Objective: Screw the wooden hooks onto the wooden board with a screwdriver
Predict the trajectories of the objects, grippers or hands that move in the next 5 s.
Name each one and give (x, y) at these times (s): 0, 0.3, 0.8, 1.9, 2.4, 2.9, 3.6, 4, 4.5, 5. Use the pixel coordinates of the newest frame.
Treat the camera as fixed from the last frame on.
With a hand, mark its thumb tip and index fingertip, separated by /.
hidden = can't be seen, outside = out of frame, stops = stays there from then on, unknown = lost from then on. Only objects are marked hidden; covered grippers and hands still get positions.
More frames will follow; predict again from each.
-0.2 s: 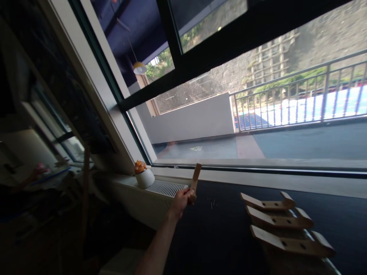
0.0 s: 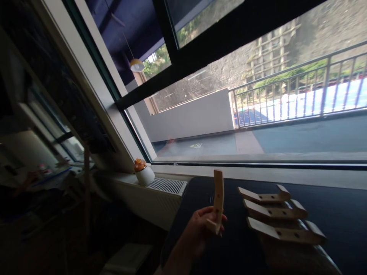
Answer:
curved wooden hook: (218, 203) (274, 249) outside outside outside (309, 270) (297, 260) (296, 261) (295, 254) (292, 255)
left hand: (216, 213)/(222, 211) (261, 265)/(266, 256) outside (298, 263)/(302, 256) outside (269, 245)/(270, 239) (273, 253)/(269, 242) (278, 258)/(272, 248) (278, 249)/(272, 242) (277, 254)/(271, 244)

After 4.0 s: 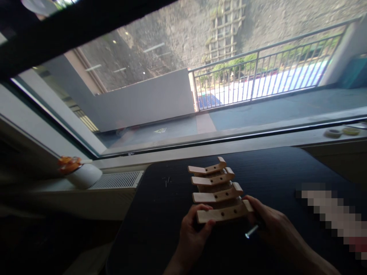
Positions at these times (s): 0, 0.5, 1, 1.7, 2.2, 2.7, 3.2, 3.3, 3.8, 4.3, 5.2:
black-handled screwdriver: (255, 228) (255, 211) (249, 219) (239, 217) (239, 217) (238, 216) (237, 216) (237, 216) (237, 218) (237, 219) (241, 220)
small metal screw: hidden hidden hidden hidden (170, 182) (167, 180) (206, 197) hidden hidden hidden hidden
left hand: (212, 219)/(210, 211) (213, 213)/(210, 207) (212, 216)/(210, 209) (211, 227)/(207, 213) (161, 182)/(161, 181) (169, 179)/(166, 176) (202, 197)/(208, 196) (215, 208)/(223, 209) (221, 212)/(224, 215) (226, 213)/(224, 216) (227, 212)/(223, 213)

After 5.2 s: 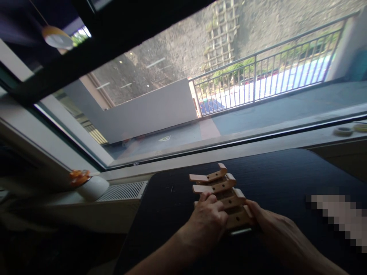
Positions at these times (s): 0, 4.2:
black-handled screwdriver: (247, 230) (220, 202)
right hand: (257, 221)/(241, 208) (221, 209)/(224, 212)

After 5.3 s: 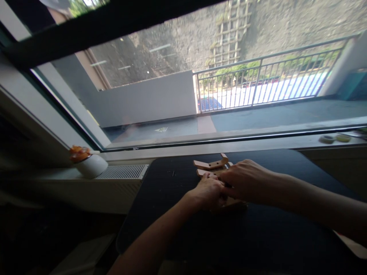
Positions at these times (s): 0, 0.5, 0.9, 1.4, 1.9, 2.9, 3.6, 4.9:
right hand: (225, 187)/(225, 189) (235, 192)/(229, 196) (236, 193)/(227, 198) (227, 192)/(229, 193) (228, 189)/(232, 194) unknown

